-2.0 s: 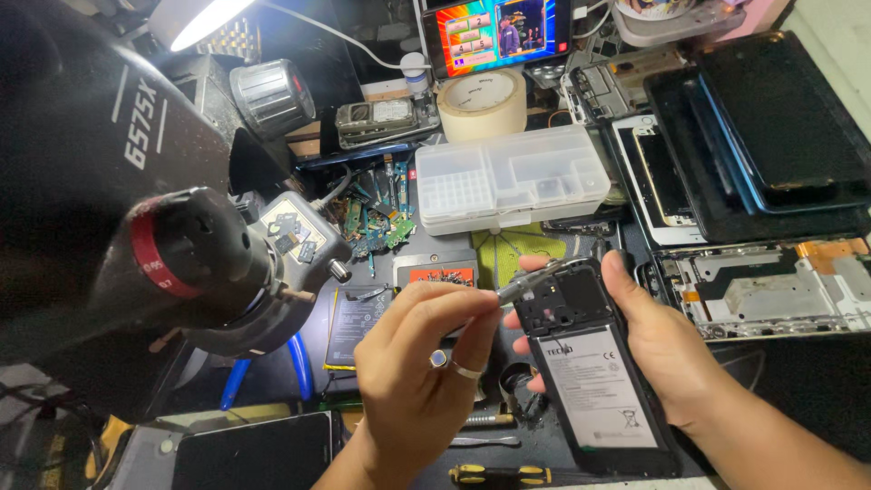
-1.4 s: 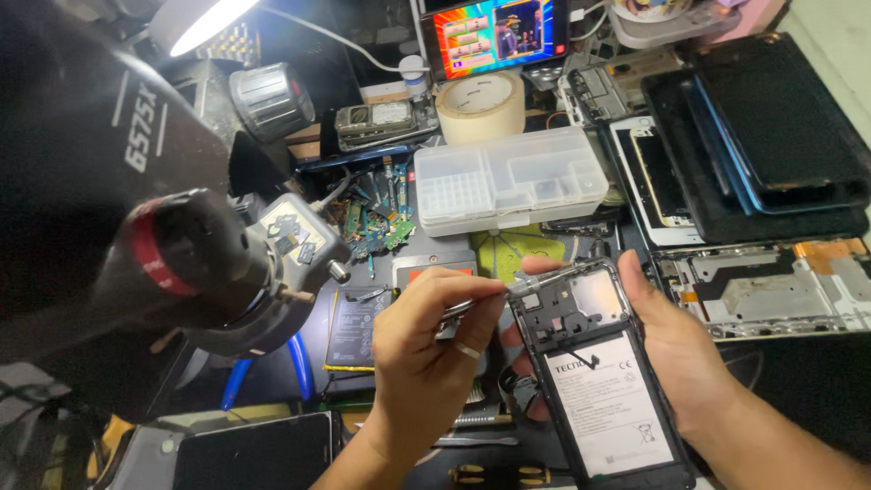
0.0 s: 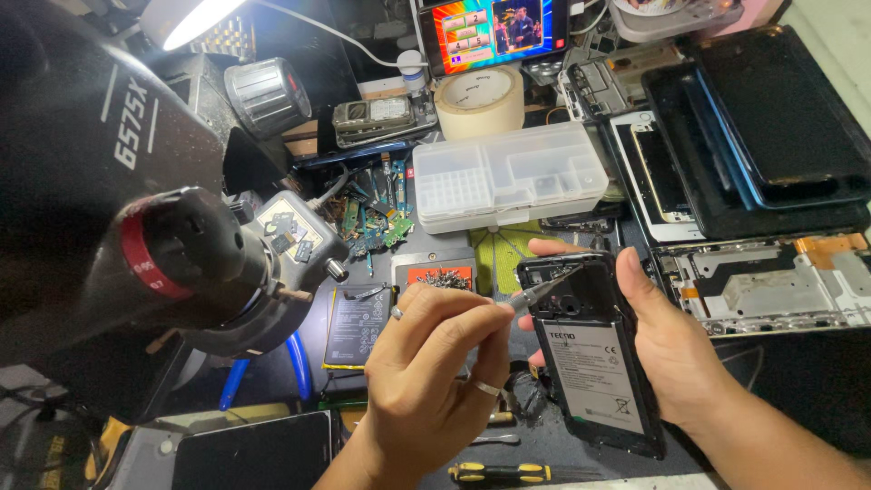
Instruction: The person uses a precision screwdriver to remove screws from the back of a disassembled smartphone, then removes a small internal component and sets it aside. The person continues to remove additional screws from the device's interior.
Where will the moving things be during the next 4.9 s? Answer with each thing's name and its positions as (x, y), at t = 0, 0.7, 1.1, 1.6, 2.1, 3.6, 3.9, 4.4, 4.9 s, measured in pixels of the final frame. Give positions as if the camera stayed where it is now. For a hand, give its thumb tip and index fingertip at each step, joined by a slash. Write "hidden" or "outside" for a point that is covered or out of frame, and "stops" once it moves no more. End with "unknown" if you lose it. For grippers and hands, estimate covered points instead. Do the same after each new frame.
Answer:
opened black Tecno smartphone: (589, 354) (591, 357) (591, 359) (588, 357) (590, 358) (595, 377) (590, 379) (592, 364) (591, 357)
silver precision screwdriver: (517, 302) (519, 299) (512, 310) (508, 308) (495, 304) (499, 293) (496, 290) (502, 284) (517, 298)
left hand: (499, 328)/(499, 309) (488, 337)/(499, 308) (506, 328)/(495, 307) (501, 320)/(490, 303) (483, 312)/(467, 299) (490, 302)/(484, 290) (481, 300)/(482, 292) (487, 307)/(480, 292) (504, 319)/(506, 305)
right hand: (635, 244)/(537, 250) (618, 251)/(532, 251) (614, 254)/(532, 253) (615, 261)/(537, 260) (617, 243)/(526, 252) (624, 254)/(522, 267) (615, 247)/(515, 267) (622, 252)/(534, 263) (619, 246)/(533, 256)

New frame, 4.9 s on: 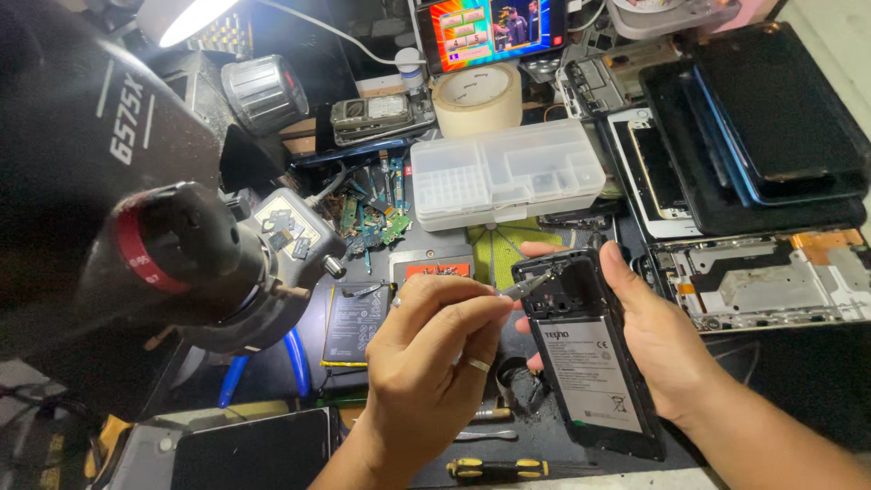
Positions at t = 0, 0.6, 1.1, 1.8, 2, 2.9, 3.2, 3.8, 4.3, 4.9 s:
opened black Tecno smartphone: (588, 354) (587, 354) (586, 353) (586, 352) (586, 353) (590, 351) (607, 334) (600, 339) (594, 340) (592, 344)
silver precision screwdriver: (512, 294) (513, 291) (508, 296) (503, 295) (505, 295) (479, 296) (471, 276) (492, 288) (496, 286) (535, 307)
left hand: (500, 316)/(501, 301) (499, 314)/(497, 300) (496, 305)/(490, 290) (489, 324)/(491, 291) (501, 320)/(489, 291) (467, 292)/(455, 281) (461, 280)/(446, 272) (487, 299)/(474, 285) (489, 301)/(479, 287) (510, 346)/(517, 324)
right hand: (615, 242)/(530, 253) (615, 244)/(531, 254) (606, 250)/(529, 255) (610, 251)/(533, 256) (608, 249)/(531, 257) (648, 240)/(538, 243) (629, 259)/(560, 245) (612, 281)/(562, 248) (598, 289)/(557, 251) (625, 239)/(545, 245)

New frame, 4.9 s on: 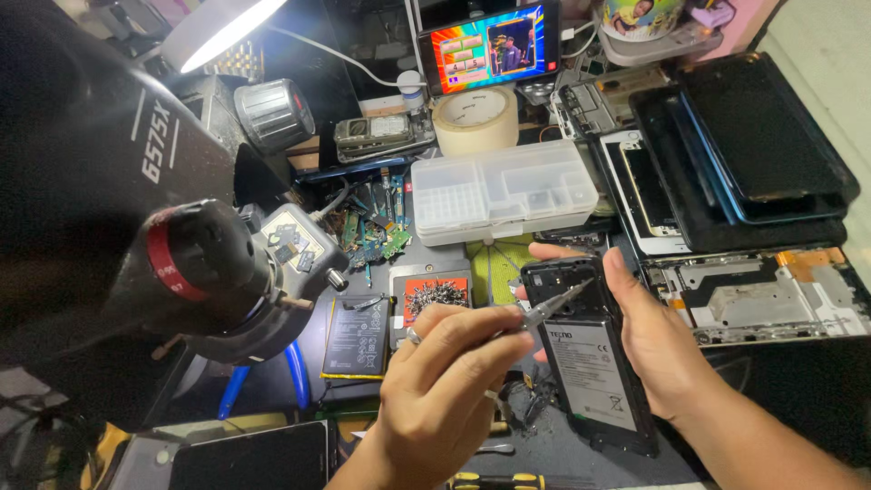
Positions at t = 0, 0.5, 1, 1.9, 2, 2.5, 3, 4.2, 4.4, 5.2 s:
silver precision screwdriver: (532, 317) (536, 322) (535, 323) (527, 332) (531, 324) (527, 328) (533, 319) (527, 309) (528, 298) (558, 332)
left hand: (508, 355)/(514, 333) (517, 360)/(523, 335) (515, 359)/(522, 337) (531, 358)/(513, 331) (505, 361)/(514, 335) (527, 354)/(513, 331) (520, 345)/(522, 318) (511, 318)/(515, 294) (510, 314)/(509, 292) (543, 360)/(549, 341)
right hand: (617, 252)/(541, 258) (612, 254)/(532, 257) (611, 260)/(534, 262) (612, 263)/(531, 261) (616, 268)/(538, 262) (614, 261)/(536, 258) (613, 258)/(536, 258) (668, 246)/(530, 258) (661, 240)/(534, 257) (646, 244)/(540, 249)

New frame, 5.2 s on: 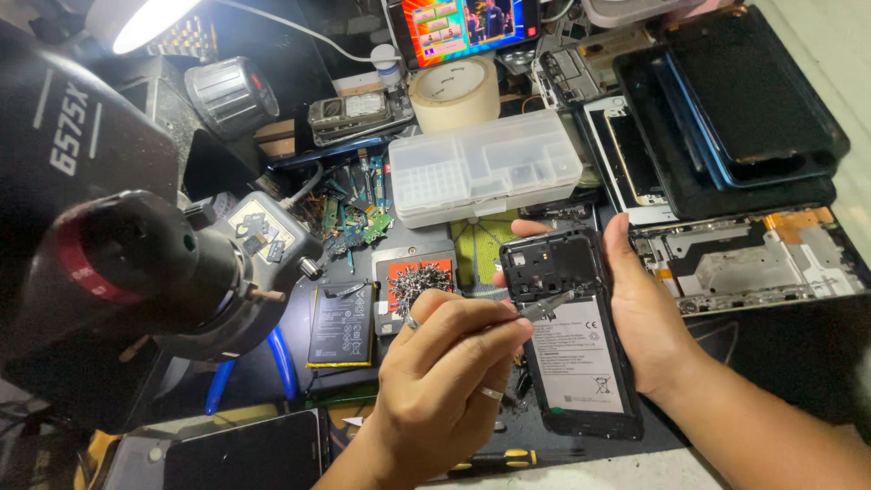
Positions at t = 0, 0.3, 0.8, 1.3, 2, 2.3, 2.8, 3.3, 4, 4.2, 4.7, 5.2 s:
silver precision screwdriver: (531, 313) (531, 314) (528, 325) (527, 327) (524, 326) (524, 321) (525, 325) (522, 322) (443, 277) (459, 282) (470, 283) (476, 288)
left hand: (518, 342)/(521, 322) (516, 343)/(520, 326) (500, 370)/(523, 341) (512, 349)/(510, 324) (518, 356)/(506, 325) (524, 355)/(511, 319) (525, 350)/(513, 318) (520, 342)/(508, 319) (434, 291)/(422, 278) (451, 298)/(443, 284) (462, 309)/(455, 293) (466, 315)/(463, 300)
right hand: (626, 216)/(519, 227) (625, 216)/(519, 229) (640, 226)/(528, 227) (635, 234)/(526, 226) (635, 230)/(525, 229) (632, 222)/(519, 224) (634, 228)/(521, 231) (635, 225)/(522, 229) (583, 241)/(527, 224) (588, 248)/(526, 235) (587, 244)/(532, 243) (581, 242)/(518, 255)

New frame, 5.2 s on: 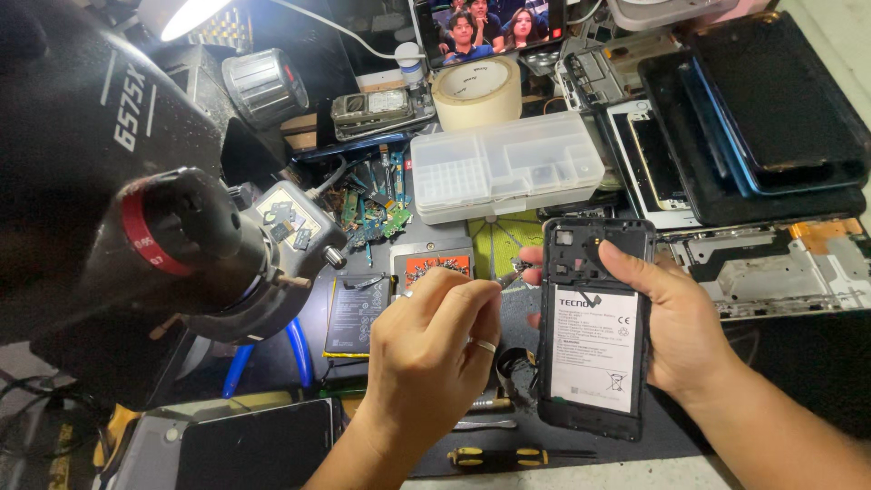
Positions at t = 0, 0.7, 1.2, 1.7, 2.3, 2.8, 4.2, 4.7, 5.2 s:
opened black Tecno smartphone: (595, 327) (587, 343) (587, 342) (583, 344) (582, 344) (585, 339) (584, 338) (585, 339) (595, 323)
silver precision screwdriver: (504, 282) (496, 290) (533, 321) (537, 314) (537, 318) (543, 305) (533, 312) (531, 305) (477, 275)
left hand: (491, 308)/(491, 292) (489, 310)/(479, 296) (521, 353)/(517, 331) (525, 362)/(531, 333) (522, 368)/(540, 332) (521, 346)/(525, 299) (534, 330)/(526, 293) (520, 318)/(512, 299) (467, 279)/(458, 269)
right hand: (609, 243)/(542, 253) (632, 226)/(553, 231) (652, 219)/(546, 232) (640, 222)/(539, 233) (637, 226)/(536, 239) (642, 233)/(545, 236) (637, 223)/(541, 233) (638, 223)/(543, 232) (668, 212)/(560, 227)

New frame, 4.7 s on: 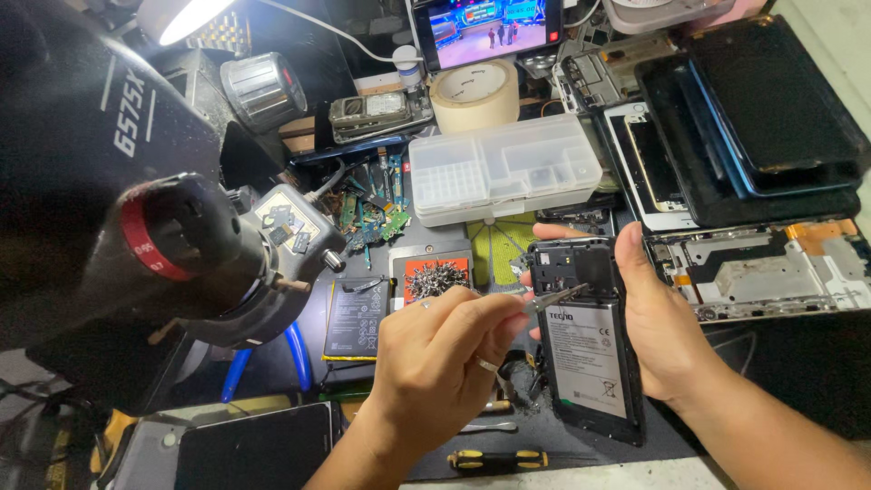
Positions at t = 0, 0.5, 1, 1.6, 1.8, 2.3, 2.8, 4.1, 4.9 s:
opened black Tecno smartphone: (585, 340) (595, 325) (593, 337) (587, 344) (588, 345) (582, 349) (573, 368) (581, 388) (581, 391)
silver precision screwdriver: (533, 306) (479, 277) (488, 279) (497, 274) (489, 282) (457, 284) (524, 391) (542, 405) (541, 419)
left hand: (522, 319)/(514, 301) (469, 280)/(460, 271) (477, 282)/(468, 272) (490, 287)/(482, 276) (477, 298)/(469, 281) (510, 311)/(479, 309) (547, 342)/(509, 326) (555, 340)/(528, 339) (561, 344)/(526, 340)
right hand: (638, 224)/(543, 233) (668, 214)/(560, 228) (662, 223)/(546, 247) (660, 226)/(547, 238) (666, 224)/(552, 238) (625, 221)/(527, 240) (596, 253)/(520, 286) (583, 265)/(537, 296) (594, 265)/(541, 309)

